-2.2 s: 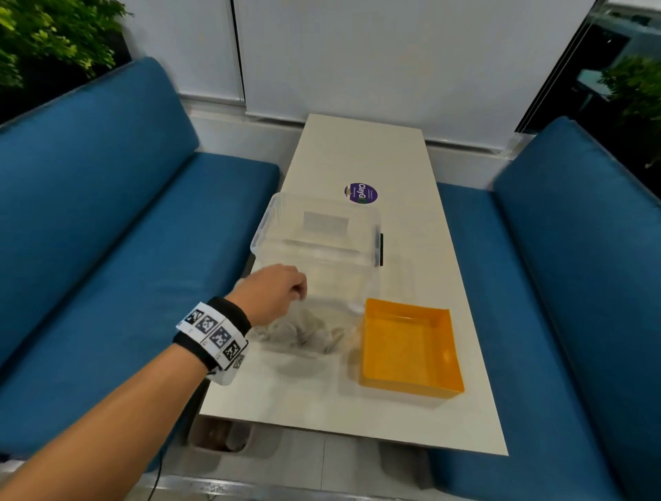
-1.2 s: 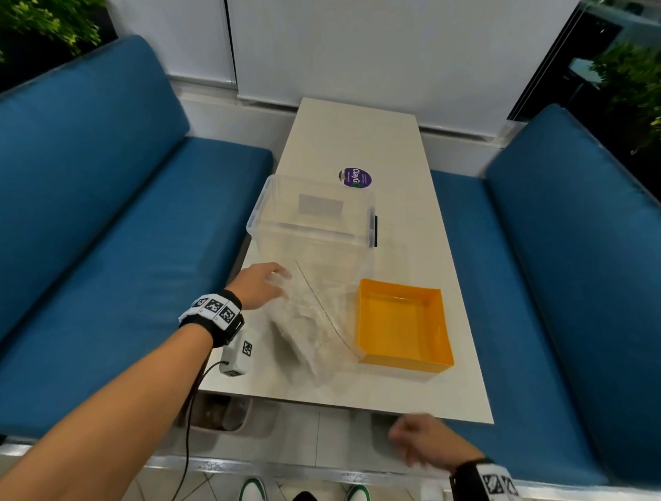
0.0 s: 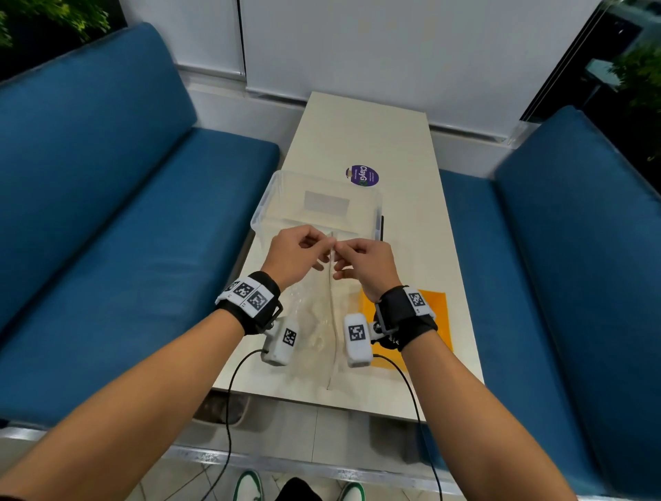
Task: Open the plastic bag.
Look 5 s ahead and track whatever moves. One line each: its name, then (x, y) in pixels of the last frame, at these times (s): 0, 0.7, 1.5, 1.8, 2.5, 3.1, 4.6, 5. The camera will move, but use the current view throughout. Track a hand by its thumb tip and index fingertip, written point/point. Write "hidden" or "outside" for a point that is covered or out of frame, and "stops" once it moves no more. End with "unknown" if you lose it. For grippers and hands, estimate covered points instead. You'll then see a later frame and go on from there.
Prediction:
clear plastic zip bag: (318, 322) (314, 310) (312, 304) (309, 305) (311, 296) (313, 295) (312, 304) (311, 307)
left hand: (331, 239)/(327, 245) (319, 241)/(324, 247) (307, 244)/(308, 251) (311, 240)/(309, 248) (293, 251)/(297, 253) (289, 264)/(297, 262) (305, 247)/(302, 264) (301, 247)/(300, 268)
right hand: (338, 245)/(335, 255) (334, 243)/(327, 256) (340, 254)/(338, 259) (324, 264)/(328, 273) (327, 259)/(332, 284) (344, 274)/(346, 278) (343, 259)/(361, 253) (348, 261)/(337, 266)

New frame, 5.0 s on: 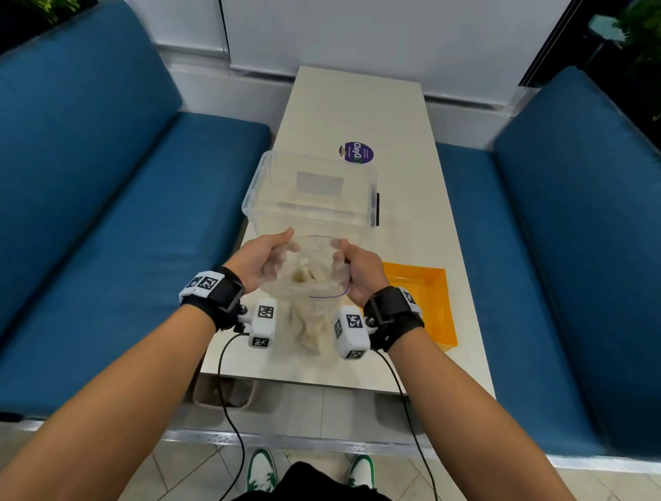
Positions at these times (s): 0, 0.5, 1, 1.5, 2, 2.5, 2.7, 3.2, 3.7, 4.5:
clear plastic zip bag: (309, 290) (310, 294) (306, 301) (305, 300) (300, 306) (303, 299) (298, 298) (294, 306) (290, 295) (295, 299)
left hand: (294, 229)/(295, 251) (290, 240)/(290, 255) (295, 248)/(284, 242) (281, 256)/(285, 259) (305, 248)/(297, 262) (275, 263)/(279, 265) (274, 269)/(274, 268) (295, 267)/(274, 266) (268, 271)/(280, 271) (266, 288)/(273, 279)
right hand: (344, 242)/(332, 247) (340, 256)/(338, 261) (334, 257)/(327, 268) (326, 268)/(324, 278) (316, 265)/(316, 268) (344, 285)/(332, 273) (333, 279)/(333, 270) (338, 279)/(328, 263) (314, 273)/(321, 276) (335, 295)/(333, 275)

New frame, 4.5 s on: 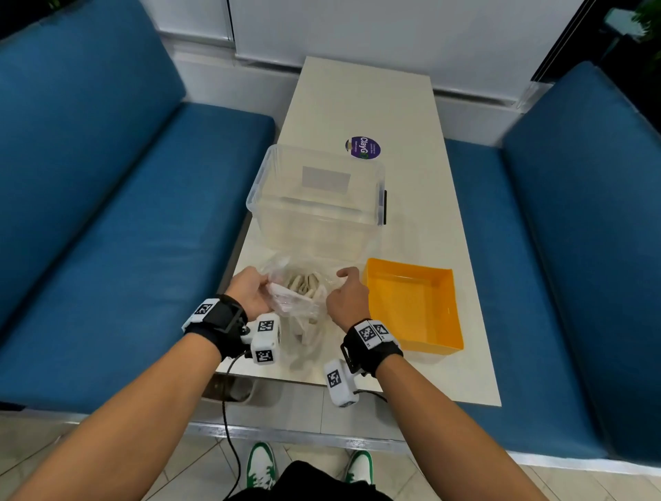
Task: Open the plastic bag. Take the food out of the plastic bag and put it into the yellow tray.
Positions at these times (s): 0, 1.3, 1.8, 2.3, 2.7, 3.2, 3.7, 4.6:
bunch of pale food sachets: hidden hidden (291, 296) (307, 300) (300, 299) (310, 261) (311, 260) (293, 257)
left hand: (270, 286)/(277, 277) (278, 303)/(277, 277) (273, 310)/(268, 282) (301, 310)/(310, 298) (290, 290)/(298, 286) (306, 261)/(306, 254) (306, 263)/(302, 254) (298, 269)/(303, 248)
right hand: (339, 295)/(338, 274) (320, 305)/(311, 283) (311, 316)/(325, 279) (314, 319)/(325, 282) (313, 319)/(325, 284) (291, 294)/(303, 265) (301, 269)/(311, 245) (313, 261)/(314, 265)

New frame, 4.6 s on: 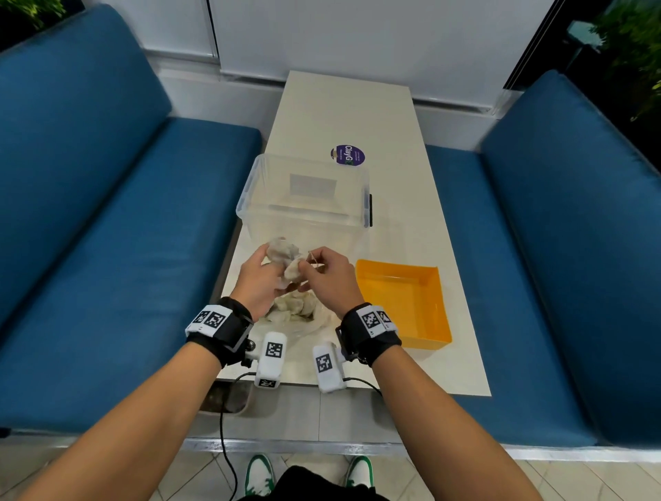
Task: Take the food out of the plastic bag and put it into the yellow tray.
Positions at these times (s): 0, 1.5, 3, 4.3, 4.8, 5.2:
bunch of pale food sachets: (284, 259) (297, 291) (300, 293) (299, 294) (302, 277) (309, 285)
pale food sachet: (294, 270) (323, 267) hidden (364, 273) stops
pale food sachet: hidden hidden hidden hidden (327, 272) (343, 273)
left hand: (289, 272)/(293, 251) (317, 276)/(321, 279) (314, 276)/(312, 284) (311, 274)/(311, 285) (318, 256)/(318, 263) (336, 276)/(332, 278)
right hand: (303, 263)/(304, 266) (328, 247)/(330, 250) (406, 272)/(404, 269) (372, 258)/(370, 256) (337, 270)/(340, 274) (352, 263)/(352, 258)

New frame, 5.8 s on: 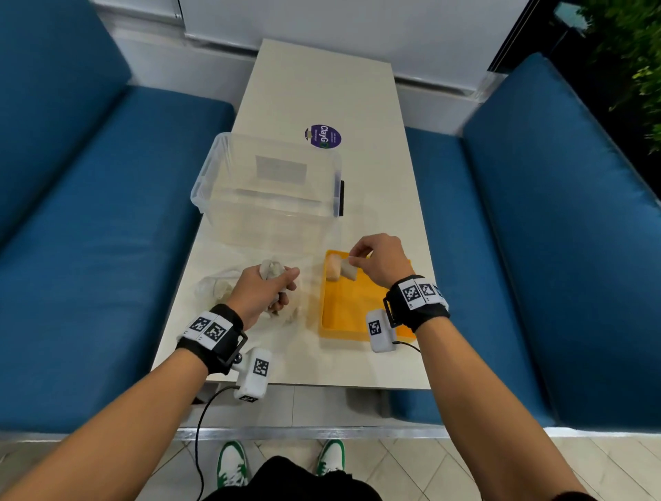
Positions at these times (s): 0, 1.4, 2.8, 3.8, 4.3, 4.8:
left hand: (296, 270)/(293, 276) (286, 272)/(290, 274) (286, 281)/(291, 287) (280, 278)/(284, 283) (294, 274)/(293, 285) (298, 283)/(305, 285)
right hand: (352, 259)/(352, 259) (324, 256)/(323, 255) (371, 255)/(368, 256) (373, 257)/(372, 259) (342, 256)/(339, 255) (305, 277)/(305, 276)

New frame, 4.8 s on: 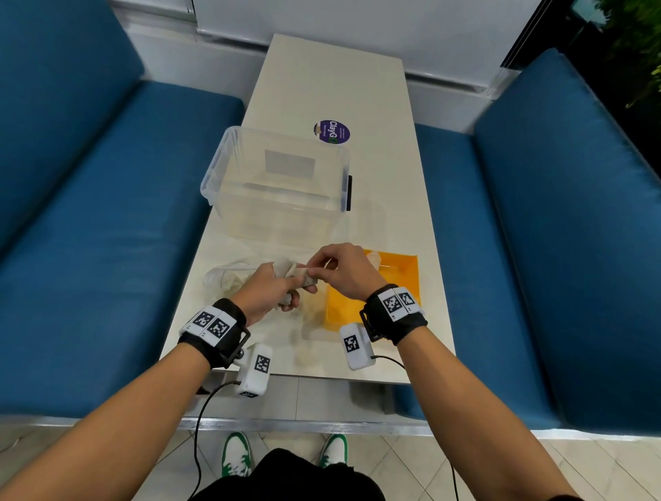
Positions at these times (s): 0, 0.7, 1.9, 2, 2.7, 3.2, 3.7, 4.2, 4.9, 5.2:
pale food sachet: (308, 278) (312, 265) (375, 269) (385, 274) (389, 267) (387, 267) (388, 282) (388, 269) stops
left hand: (305, 276)/(311, 278) (293, 259)/(298, 267) (295, 263)/(304, 274) (296, 265)/(304, 276) (295, 264)/(303, 276) (291, 263)/(300, 274) (291, 265)/(298, 277) stops
right hand: (311, 270)/(311, 269) (317, 258)/(319, 259) (381, 260)/(377, 261) (389, 265)/(386, 267) (398, 253)/(394, 258) (398, 255)/(394, 261) (399, 267)/(397, 270) (400, 257)/(395, 263) (398, 255)/(393, 260) (397, 253)/(393, 256)

